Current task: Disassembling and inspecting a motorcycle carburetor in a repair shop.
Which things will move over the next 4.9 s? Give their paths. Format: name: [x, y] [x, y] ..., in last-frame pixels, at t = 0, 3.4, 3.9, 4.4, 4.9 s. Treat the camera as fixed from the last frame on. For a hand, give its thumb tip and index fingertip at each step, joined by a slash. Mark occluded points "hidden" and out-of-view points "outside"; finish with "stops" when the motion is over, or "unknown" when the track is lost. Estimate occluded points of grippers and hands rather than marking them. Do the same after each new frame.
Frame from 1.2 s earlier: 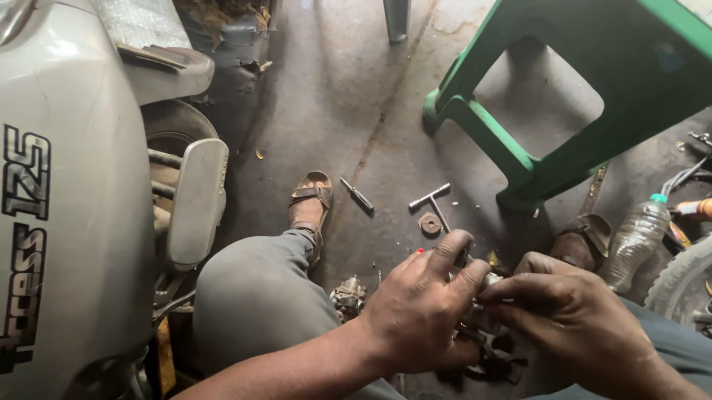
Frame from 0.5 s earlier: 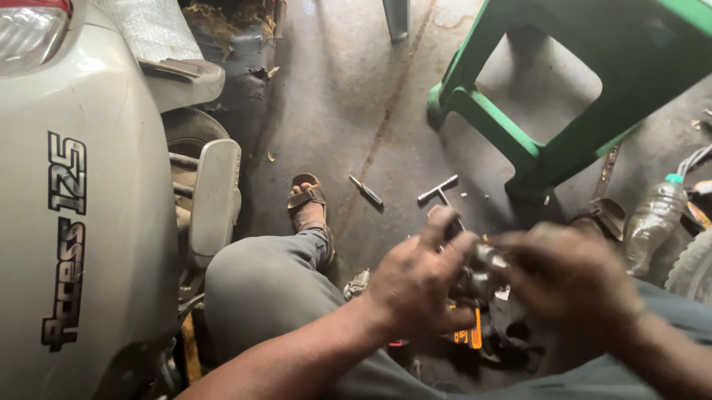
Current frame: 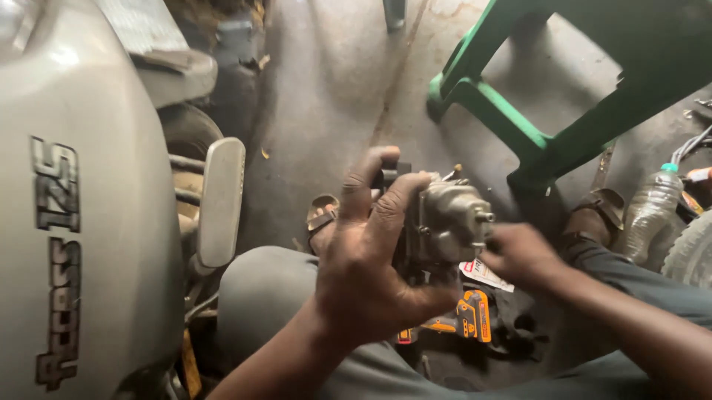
silver metal carburetor: [443, 226] hidden hidden [449, 279] [465, 314]
dark-handled screwdriver: hidden [454, 263] [457, 267] [477, 216] [495, 246]
removable metal screwdriver shaft: hidden hidden hidden [641, 206] [587, 237]
right hand: [475, 252]/[472, 237] [493, 268]/[476, 247] [496, 279]/[479, 252] [637, 214]/[616, 200] [601, 244]/[588, 237]

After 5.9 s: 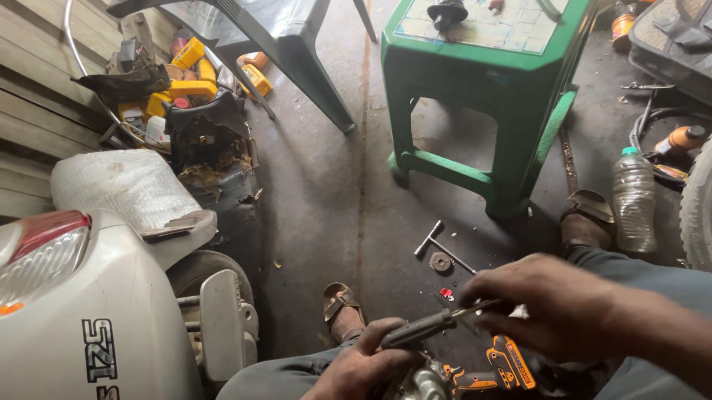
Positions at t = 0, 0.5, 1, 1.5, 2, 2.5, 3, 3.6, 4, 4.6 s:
silver metal carburetor: [419, 382] [411, 379] [438, 364] [442, 310] [449, 312] [452, 315] [456, 325] [460, 329] [452, 316] [451, 320]
dark-handled screwdriver: [421, 329] [413, 321] [437, 304] [524, 248] [482, 267] [482, 272] [505, 289] [497, 298] [488, 289] [477, 289]
removable metal screwdriver shaft: [475, 308] [457, 307] hidden hidden hidden hidden hidden hidden hidden hidden
left hand: [408, 383]/[416, 363] [413, 395]/[415, 351] outside/[443, 324] [446, 348]/[428, 278] [449, 353]/[435, 280] [454, 359]/[437, 284] [459, 361]/[439, 296] [467, 361]/[442, 298] [457, 361]/[434, 282] [455, 359]/[435, 282]
right hand: [481, 326]/[467, 309] [472, 320]/[461, 307] [462, 311]/[438, 275] [520, 261]/[520, 214] [484, 279]/[490, 223] [500, 273]/[498, 235] [516, 298]/[511, 271] [512, 307]/[501, 271] [502, 296]/[504, 255] [483, 295]/[482, 259]

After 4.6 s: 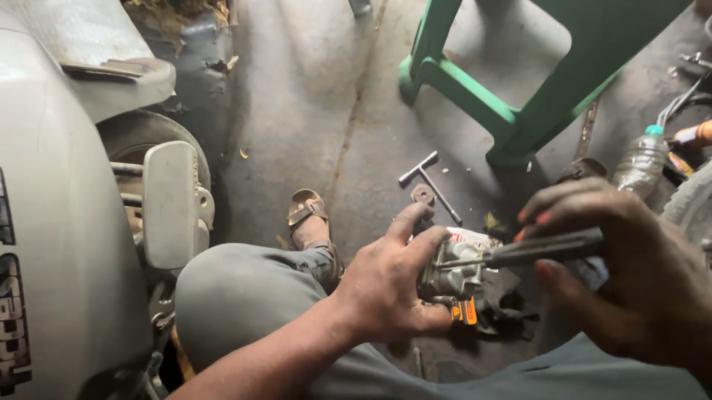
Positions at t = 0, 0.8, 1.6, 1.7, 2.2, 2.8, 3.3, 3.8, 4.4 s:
silver metal carburetor: [451, 272] [452, 272] [452, 274] [450, 273] [450, 274] [447, 270] [430, 246] [432, 249] [436, 262]
dark-handled screwdriver: [525, 251] [514, 257] [517, 258] [514, 259] [512, 256] [522, 254] [549, 260] [541, 267] [524, 264]
left hand: [444, 313]/[443, 228] [449, 315]/[444, 235] [451, 317]/[444, 234] [453, 316]/[443, 233] [453, 316]/[440, 235] [447, 310]/[440, 232] [419, 284]/[422, 206] [423, 287]/[422, 211] [428, 301]/[426, 230]
right hand: [529, 259]/[547, 216] [535, 267]/[538, 227] [526, 273]/[535, 221] [528, 276]/[543, 231] [524, 265]/[539, 211] [533, 274]/[552, 225] [565, 272]/[592, 216] [565, 281]/[575, 223] [526, 276]/[532, 231]

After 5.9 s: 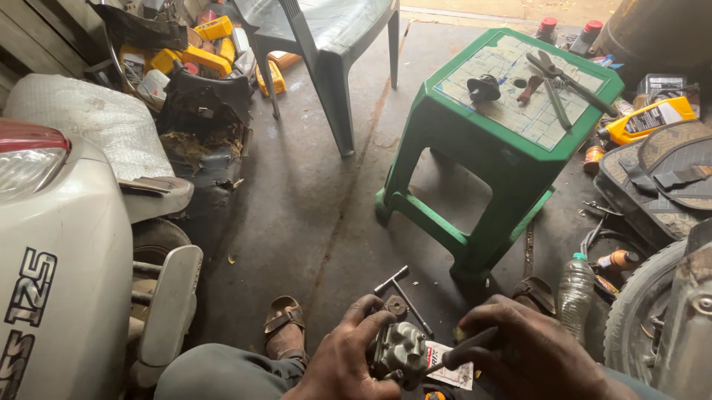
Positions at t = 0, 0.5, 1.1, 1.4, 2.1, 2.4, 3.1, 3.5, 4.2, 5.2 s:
silver metal carburetor: [398, 353] [400, 354] [399, 355] [398, 356] [399, 355] [399, 351] [406, 381] [406, 389] stops
dark-handled screwdriver: [462, 351] [462, 351] [460, 356] [460, 355] [464, 358] [457, 354] [499, 332] [495, 348] [485, 352] [477, 353]
left hand: [393, 380]/[393, 317] [402, 383]/[394, 314] [401, 387]/[397, 314] [398, 386]/[400, 312] [396, 393]/[396, 322] [394, 386]/[392, 318] outside/[407, 341] outside/[414, 353] stops
right hand: [467, 358]/[470, 324] [473, 354]/[470, 310] [465, 356]/[468, 316] [466, 360]/[470, 318] [467, 357]/[470, 319] [470, 364]/[468, 318] [519, 348]/[535, 297] [505, 363]/[516, 305] [497, 369]/[502, 309] [490, 369]/[494, 313]

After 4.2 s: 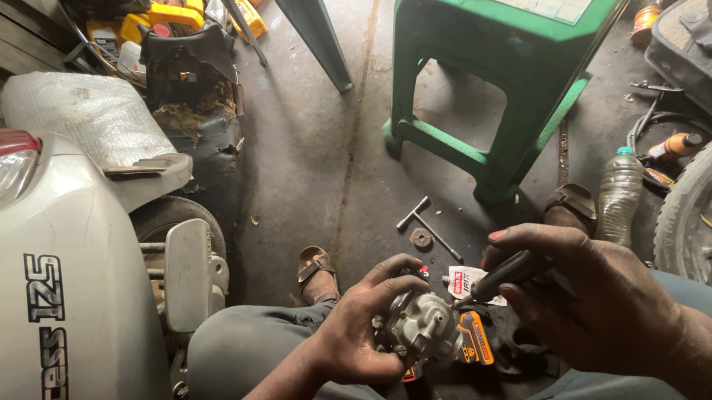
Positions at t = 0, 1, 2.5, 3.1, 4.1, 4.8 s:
silver metal carburetor: [421, 327] [420, 327] [422, 333] [381, 274] [366, 275] [370, 276]
dark-handled screwdriver: [497, 279] [488, 281] [496, 295] [464, 259] [466, 249] [471, 257]
left hand: [410, 359]/[424, 290] [407, 360]/[424, 289] [404, 366]/[427, 295] [408, 287]/[371, 255] [377, 285]/[358, 261] [376, 287]/[363, 260]
right hand: [513, 293]/[511, 231] [504, 295]/[502, 237] [493, 314]/[488, 271] [498, 286]/[506, 247] [491, 270]/[497, 247] [491, 283]/[495, 242]

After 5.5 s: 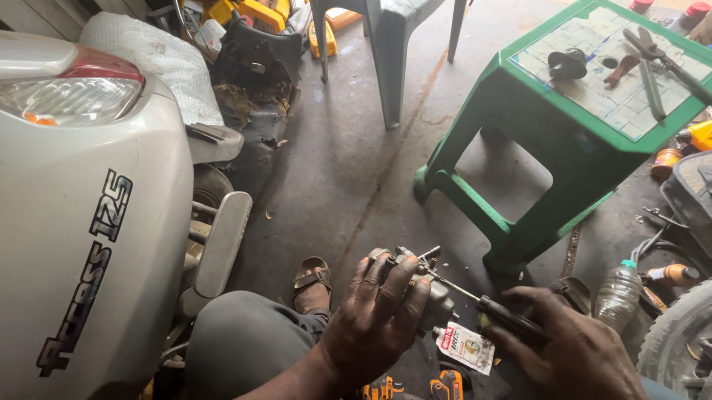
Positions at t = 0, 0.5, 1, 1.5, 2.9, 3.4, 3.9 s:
silver metal carburetor: [421, 293] [419, 294] [418, 296] [425, 298] [472, 287] [459, 272] [358, 198]
dark-handled screwdriver: [496, 311] [496, 311] [494, 309] [488, 312] hidden hidden [442, 311]
left hand: [425, 307]/[420, 277] [426, 310]/[420, 280] [426, 309]/[420, 282] [426, 311]/[425, 281] [489, 332]/[491, 279] [466, 286]/[427, 218] [332, 209]/[327, 163]
right hand: [499, 337]/[517, 296] [508, 337]/[521, 303] [500, 331]/[518, 304] [493, 322]/[492, 307] [475, 314]/[469, 273] [472, 323]/[482, 253] [447, 321]/[444, 309]

